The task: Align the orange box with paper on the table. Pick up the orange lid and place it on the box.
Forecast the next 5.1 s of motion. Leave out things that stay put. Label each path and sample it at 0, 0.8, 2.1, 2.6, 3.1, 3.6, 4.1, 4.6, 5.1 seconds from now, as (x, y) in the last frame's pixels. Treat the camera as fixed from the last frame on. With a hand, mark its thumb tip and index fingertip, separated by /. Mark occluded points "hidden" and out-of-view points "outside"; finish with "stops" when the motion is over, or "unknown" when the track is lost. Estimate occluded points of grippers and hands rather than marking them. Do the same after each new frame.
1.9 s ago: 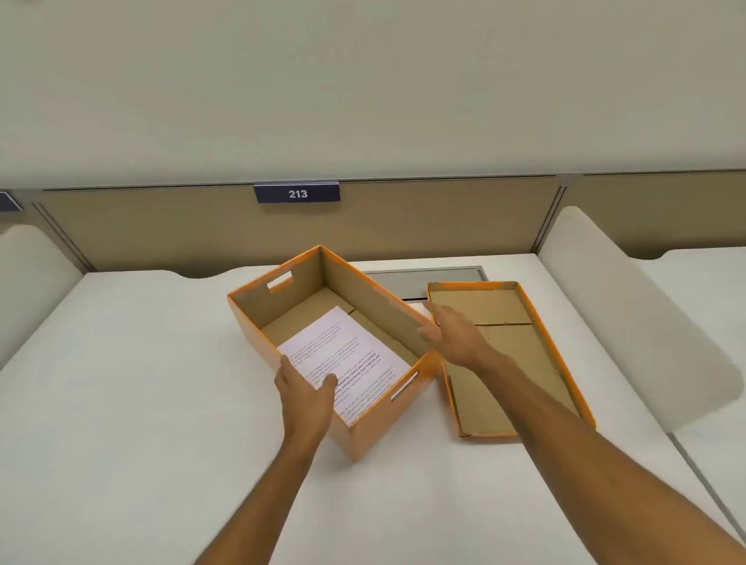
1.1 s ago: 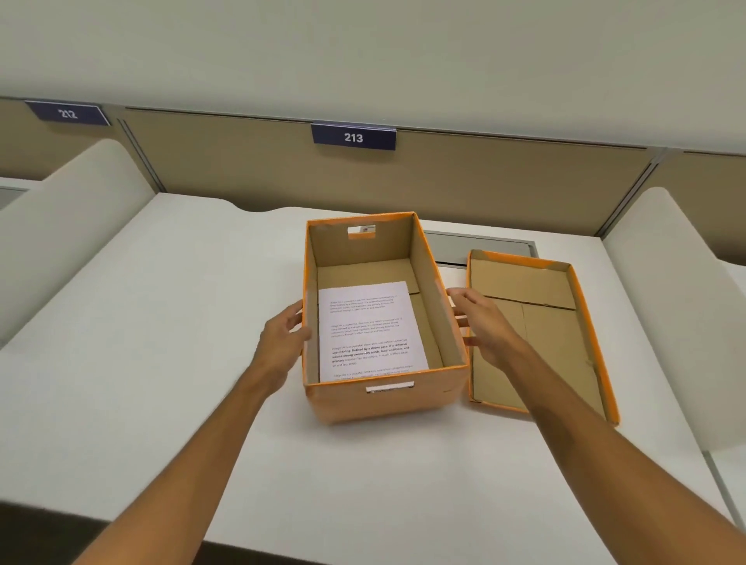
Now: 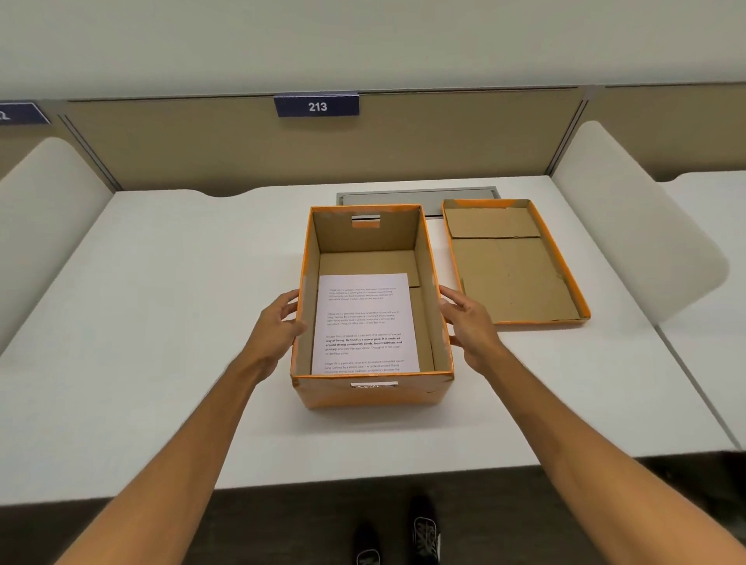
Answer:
orange box lid: (511, 262) (511, 262) (525, 248) (550, 196) (548, 186) (471, 191) (395, 231) (379, 276) (372, 280)
left hand: (304, 323)/(304, 290) (440, 275)/(443, 256) (510, 290)/(508, 289) (544, 228)/(528, 239) (511, 224)/(493, 230) (431, 228)/(417, 215) (340, 262)/(327, 248) (313, 310)/(302, 295) (303, 328)/(297, 311)
right hand: (438, 298)/(437, 285) (504, 285)/(497, 285) (533, 307)/(526, 297) (587, 215)/(593, 215) (639, 185)/(656, 172) (573, 224)/(573, 220) (472, 260)/(478, 258) (447, 309)/(454, 305) (438, 314)/(446, 309)

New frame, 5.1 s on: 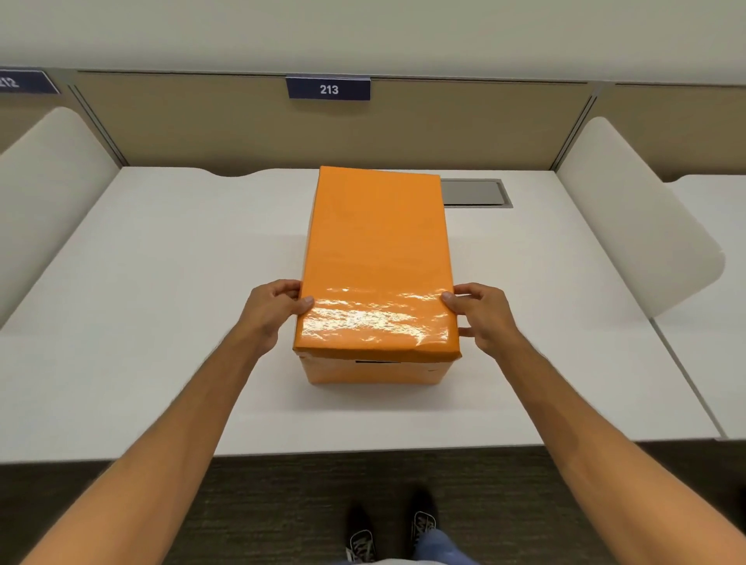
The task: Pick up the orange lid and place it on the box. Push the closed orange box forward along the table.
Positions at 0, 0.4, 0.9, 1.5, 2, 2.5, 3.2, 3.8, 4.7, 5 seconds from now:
orange cardboard box: (375, 368) (375, 368) (375, 368) (375, 368) (375, 368) (375, 368) (375, 368) (378, 347) (215, 285) (125, 265)
orange box lid: (378, 262) (377, 270) (376, 269) (377, 279) (377, 284) (378, 280) (377, 272) (375, 269) (231, 219) (170, 205)
left hand: (310, 302)/(305, 286) (312, 304)/(304, 292) (318, 252)/(303, 247) (314, 190)/(312, 200) (314, 196)/(313, 208) (318, 200)/(311, 205) (327, 234)/(315, 223) (327, 257)/(305, 250) (176, 209)/(158, 201) (116, 194)/(102, 186)
right hand: (443, 295)/(450, 290) (442, 294)/(452, 290) (445, 264)/(454, 267) (431, 190)/(429, 203) (426, 195)/(431, 205) (426, 195)/(441, 196) (409, 242)/(419, 226) (419, 245)/(434, 234) (268, 200)/(293, 184) (203, 188)/(241, 178)

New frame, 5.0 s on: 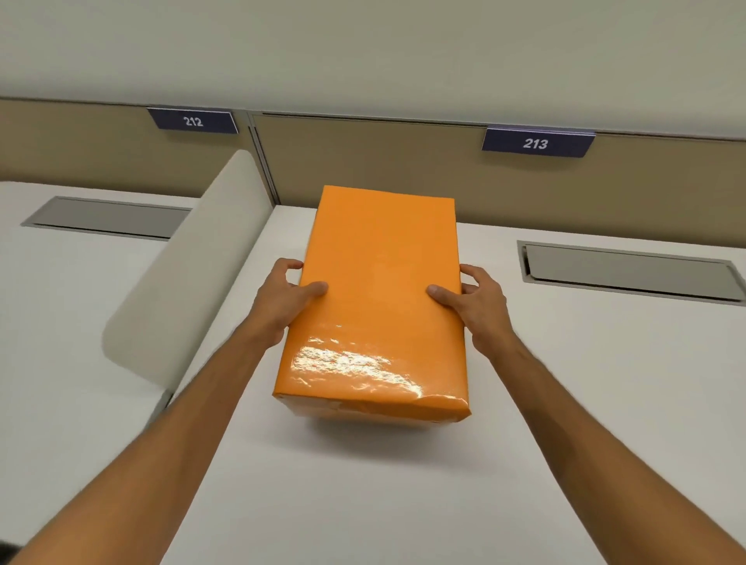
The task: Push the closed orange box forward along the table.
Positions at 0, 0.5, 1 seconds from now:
orange cardboard box: (371, 410) (294, 336) (288, 325)
orange box lid: (379, 297) (309, 246) (301, 242)
left hand: (326, 281)/(304, 265) (273, 230)/(253, 221) (267, 228)/(248, 218)
right hand: (428, 286)/(457, 266) (346, 232)/(381, 226) (336, 227)/(370, 222)

